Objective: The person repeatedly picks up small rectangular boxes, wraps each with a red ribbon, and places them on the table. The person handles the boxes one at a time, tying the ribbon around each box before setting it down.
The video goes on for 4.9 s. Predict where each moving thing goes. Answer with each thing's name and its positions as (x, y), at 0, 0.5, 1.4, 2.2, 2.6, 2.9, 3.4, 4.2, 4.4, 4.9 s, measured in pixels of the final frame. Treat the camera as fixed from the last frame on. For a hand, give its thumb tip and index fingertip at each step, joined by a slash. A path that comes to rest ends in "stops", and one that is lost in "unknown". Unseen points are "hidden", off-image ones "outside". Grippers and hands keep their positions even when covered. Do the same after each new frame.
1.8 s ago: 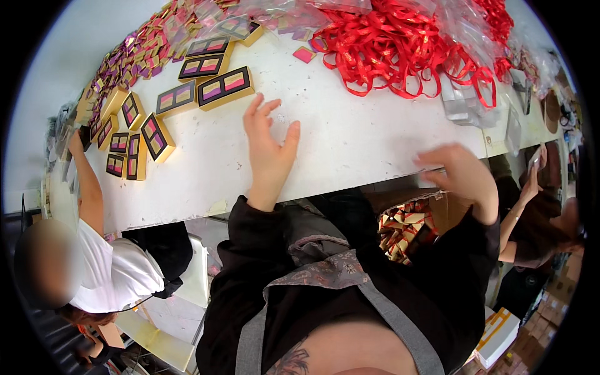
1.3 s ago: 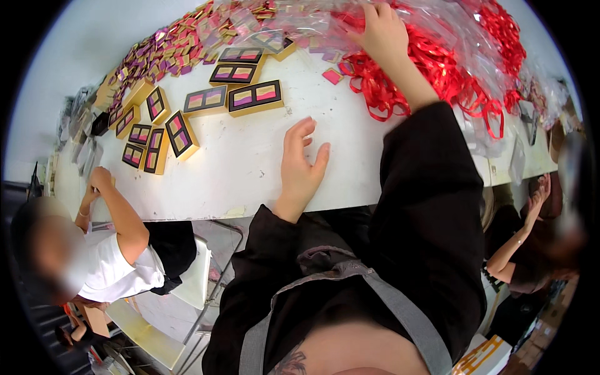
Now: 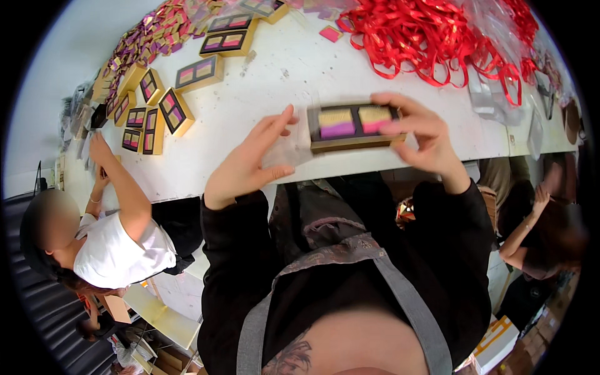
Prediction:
gold chocolate box with black insert: (356, 127) (369, 130) (335, 149) (337, 157) (315, 145) (310, 136) (306, 128) (302, 111) (297, 111) (288, 101)
clear plastic sleeve: (290, 141) (302, 134) (333, 147) (336, 156) (312, 144) (308, 137) (306, 127) (302, 110) (297, 111) (286, 100)
red ribbon loop: hidden hidden hidden hidden hidden hidden hidden (320, 101) (306, 97) (300, 78)
left hand: (294, 179)/(296, 111) (308, 165)/(312, 102) (330, 128)/(320, 105) (336, 141)/(317, 111) (293, 107)/(300, 97) (293, 109)/(297, 95) (283, 94)/(298, 84) (280, 65)/(287, 60) (268, 72)/(281, 68) (273, 71)/(275, 56)
right hand: (394, 144)/(383, 130) (407, 150)/(397, 143) (333, 115)/(332, 103) (344, 130)/(336, 116) (330, 200)/(323, 198) (398, 31)/(394, 22) outside (349, 147)/(343, 127) (331, 151)/(323, 127) (324, 133)/(315, 132)

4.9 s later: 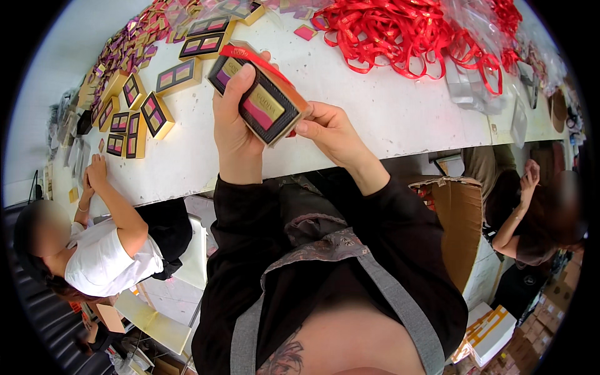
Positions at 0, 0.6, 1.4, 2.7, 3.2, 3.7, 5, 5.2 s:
gold chocolate box with black insert: (259, 95) (259, 88) (419, 204) hidden hidden hidden hidden hidden
gold chocolate box with black insert: (178, 76) (178, 76) (178, 76) (295, 103) (293, 103) (253, 102) (228, 83) (228, 81)
clear plastic sleeve: (259, 95) (259, 88) (419, 204) hidden hidden hidden hidden hidden
red ribbon loop: (272, 73) (293, 113) hidden hidden hidden hidden hidden hidden
red ribbon loop: hidden hidden hidden (357, 46) (285, 75) (276, 91) (240, 68) (196, 63)
red ribbon loop: hidden hidden hidden hidden (332, 130) (326, 104) (273, 145) (272, 148)
left hand: (244, 68)/(248, 54) (256, 71)/(219, 73) (230, 69)/(204, 50) (304, 93)/(279, 54) (257, 62)/(277, 56) (221, 61)/(246, 49) (203, 57)/(218, 58) (210, 57)/(201, 61)
right hand: (297, 126)/(289, 125) (310, 115)/(296, 114) (426, 205)/(418, 186) (367, 24)/(355, 28) (295, 101)/(298, 88) (313, 114)/(312, 106) (271, 107)/(260, 110) (272, 101)/(264, 107)

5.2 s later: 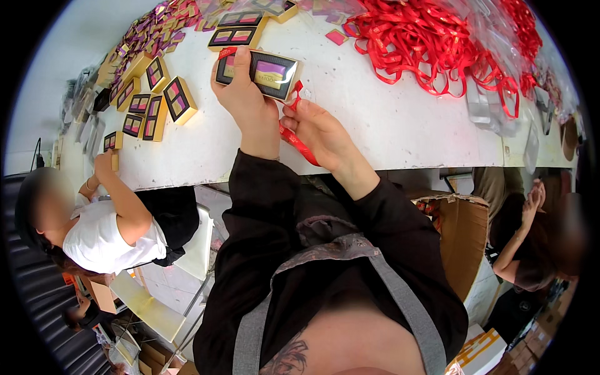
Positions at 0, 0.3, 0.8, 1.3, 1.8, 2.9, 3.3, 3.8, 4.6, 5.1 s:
gold chocolate box with black insert: (259, 75) (262, 79) (221, 92) (442, 219) hidden hidden hidden hidden hidden hidden
gold chocolate box with black insert: (179, 100) (179, 100) (179, 100) (177, 99) (289, 101) (309, 118) (294, 108) (333, 114) (320, 158) (315, 130)
clear plastic sleeve: hidden hidden hidden hidden hidden (224, 87) (277, 95) (333, 114) (320, 156) (315, 131)
red ribbon loop: (228, 53) (239, 60) (193, 74) (435, 218) hidden hidden hidden hidden hidden hidden
red ribbon loop: (298, 145) (301, 139) (348, 92) (350, 78) stops
left hand: (242, 49)/(232, 52) (264, 59)/(213, 66) (212, 69)/(183, 80) (196, 101)/(172, 94) (315, 131)/(294, 98) (190, 101)/(220, 73) (224, 91)/(264, 65) (337, 139)/(296, 97) (326, 146)/(301, 118) (284, 133)/(275, 104)
right hand: (300, 100)/(292, 105) (311, 96)/(304, 99) (355, 86)/(351, 69) (454, 230)/(446, 211) (348, 67)/(351, 48) (324, 146)/(315, 120) (303, 139)/(327, 91) (332, 94)/(358, 75) (325, 118)/(321, 112) (327, 183)/(316, 180)

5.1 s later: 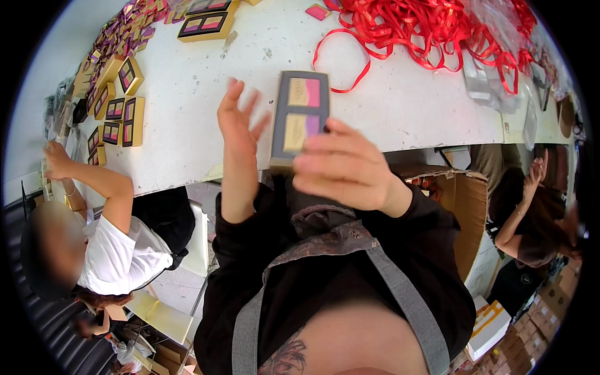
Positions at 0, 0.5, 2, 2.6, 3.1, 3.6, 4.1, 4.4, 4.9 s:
gold chocolate box with black insert: (300, 120) (271, 125) (256, 119) (248, 110) (231, 117) (229, 127) (236, 93) (242, 83) (244, 88)
clear plastic sleeve: (300, 120) (271, 123) (256, 119) (248, 110) (231, 117) (229, 127) (236, 93) (242, 83) (244, 88)
red ribbon loop: (341, 60) (324, 72) (263, 105) (242, 94) (231, 104) (229, 117) (230, 79) (278, 116) (284, 118)
left hand: (266, 126)/(254, 94) (263, 104)/(253, 83) (231, 80)/(217, 65) (204, 73)/(219, 60) (192, 92)/(210, 60) (206, 108)/(192, 68) (219, 64)/(201, 52) (223, 61)/(205, 60) (238, 72)/(190, 76)
right hand: (318, 177)/(306, 176) (324, 76)/(328, 80) (298, 144)/(297, 130) (284, 152)/(275, 127) (295, 159)/(290, 148) (293, 151)/(288, 145) (283, 133)/(269, 133) (293, 114)/(280, 120) (305, 106)/(301, 113)

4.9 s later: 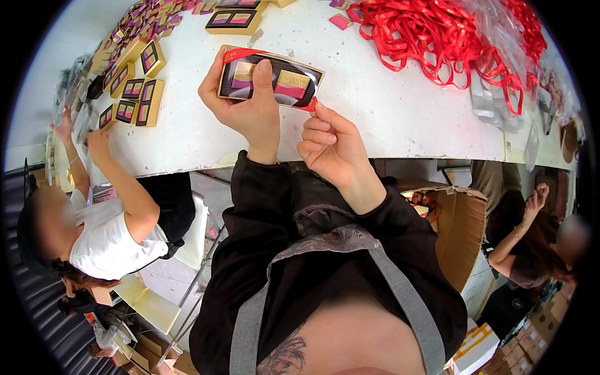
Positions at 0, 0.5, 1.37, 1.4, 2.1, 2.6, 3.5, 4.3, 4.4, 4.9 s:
gold chocolate box with black insert: (270, 79) (407, 143) hidden hidden hidden hidden hidden hidden hidden hidden
gold chocolate box with black insert: (232, 22) (232, 22) (281, 78) (279, 81) (291, 68) (324, 101) (321, 124) (341, 101) (314, 130) (310, 106)
clear plastic sleeve: (270, 79) (407, 143) hidden hidden hidden hidden hidden hidden hidden hidden
clear plastic sleeve: hidden hidden hidden hidden (206, 73) (312, 102) (322, 117) (342, 100) (315, 130) (310, 106)
red ribbon loop: (307, 106) (403, 128) hidden hidden hidden hidden hidden hidden hidden hidden
left hand: (267, 62)/(220, 60) (304, 11)/outside (264, 52)/(253, 38) (248, 47)/(236, 35) (235, 80)/(189, 48) (313, 133)/(311, 72) (324, 103)/(315, 87) (306, 106)/(299, 74) (307, 100)/(313, 83) (300, 80)/(305, 64)
right hand: (322, 104)/(319, 110) (420, 160)/(418, 127) (319, 23)/outside (317, 24)/outside (302, 97)/(304, 54) (347, 114)/(340, 63) (335, 92)/(336, 79) (346, 152)/(335, 145) (331, 180)/(318, 176) (430, 9)/(420, 17)

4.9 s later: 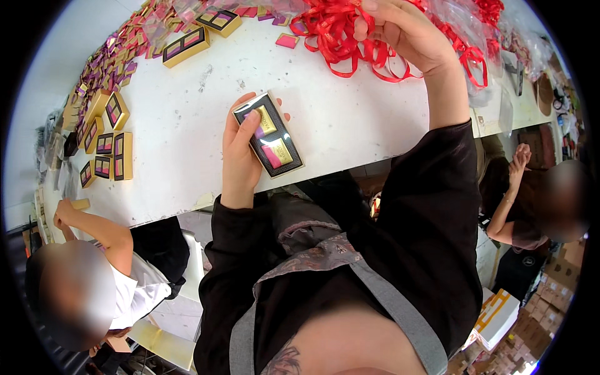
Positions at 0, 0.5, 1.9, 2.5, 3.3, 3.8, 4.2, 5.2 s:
gold chocolate box with black insert: (268, 135) (257, 116) (221, 137) (225, 111) hidden hidden hidden hidden
gold chocolate box with black insert: hidden hidden (154, 90) (154, 90) (154, 90) (193, 103) (269, 144) (256, 152)
clear plastic sleeve: (268, 135) (257, 117) (221, 137) (225, 111) hidden hidden hidden hidden
red ribbon loop: (366, 26) (249, 81) (223, 100) (266, 139) hidden hidden hidden hidden
red ribbon loop: hidden hidden hidden hidden hidden hidden (353, 35) (267, 135)
left hand: (252, 113)/(256, 94) (276, 94)/(237, 74) (209, 122)/(198, 89) (220, 93)/(187, 96) (252, 101)/(232, 80) (195, 121)/(189, 94) (293, 139)/(263, 100) (234, 107)/(230, 97)
right hand: (367, 8)/(359, 18) (247, 80)/(241, 77) (265, 170)/(258, 163) (273, 138)/(263, 139) (427, 186)/(422, 166) (318, 54)/(317, 50) (352, 19)/(349, 20) (297, 166)/(293, 155)

